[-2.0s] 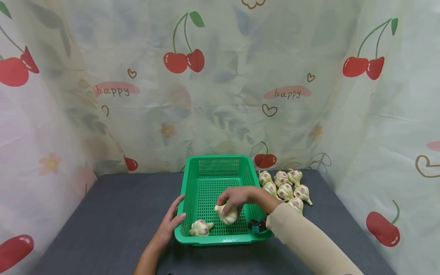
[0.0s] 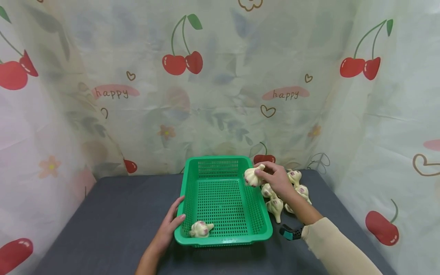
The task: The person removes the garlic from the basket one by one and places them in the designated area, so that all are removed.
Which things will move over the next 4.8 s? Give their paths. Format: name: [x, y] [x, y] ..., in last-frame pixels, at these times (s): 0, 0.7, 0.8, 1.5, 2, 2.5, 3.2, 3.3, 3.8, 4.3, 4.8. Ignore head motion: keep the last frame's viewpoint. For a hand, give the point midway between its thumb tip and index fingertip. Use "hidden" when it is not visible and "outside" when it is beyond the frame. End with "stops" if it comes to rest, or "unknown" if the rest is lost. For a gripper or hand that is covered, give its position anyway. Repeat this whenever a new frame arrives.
white garlic bulb: [253, 176] [277, 178] [280, 179] [300, 181] [310, 187] [314, 197] [312, 206] stops
right hand: [254, 168] [279, 169] [282, 170] [301, 174] [311, 179] [316, 189] [317, 203] [317, 204] [316, 208] [319, 200] [306, 181]

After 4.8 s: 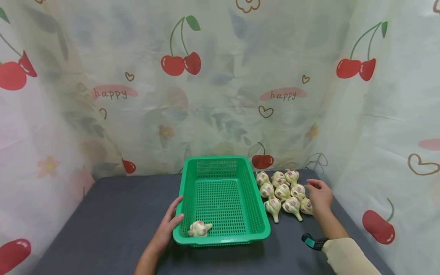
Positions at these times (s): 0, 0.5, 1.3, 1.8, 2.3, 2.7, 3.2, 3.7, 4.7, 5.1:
right hand: [304, 181] [278, 168] [245, 167] [227, 172] [213, 183] [202, 197] [197, 207] [197, 218] [194, 220] [194, 221]

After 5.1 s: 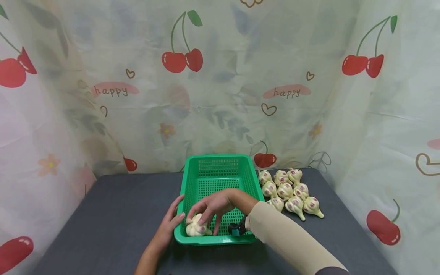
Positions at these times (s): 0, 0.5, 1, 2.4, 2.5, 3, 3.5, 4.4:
white garlic bulb: [197, 226] [208, 220] [217, 207] [259, 170] [263, 169] [286, 169] [306, 173] [320, 187]
right hand: [196, 221] [205, 214] [213, 202] [259, 164] [263, 164] [285, 164] [303, 168] [317, 182]

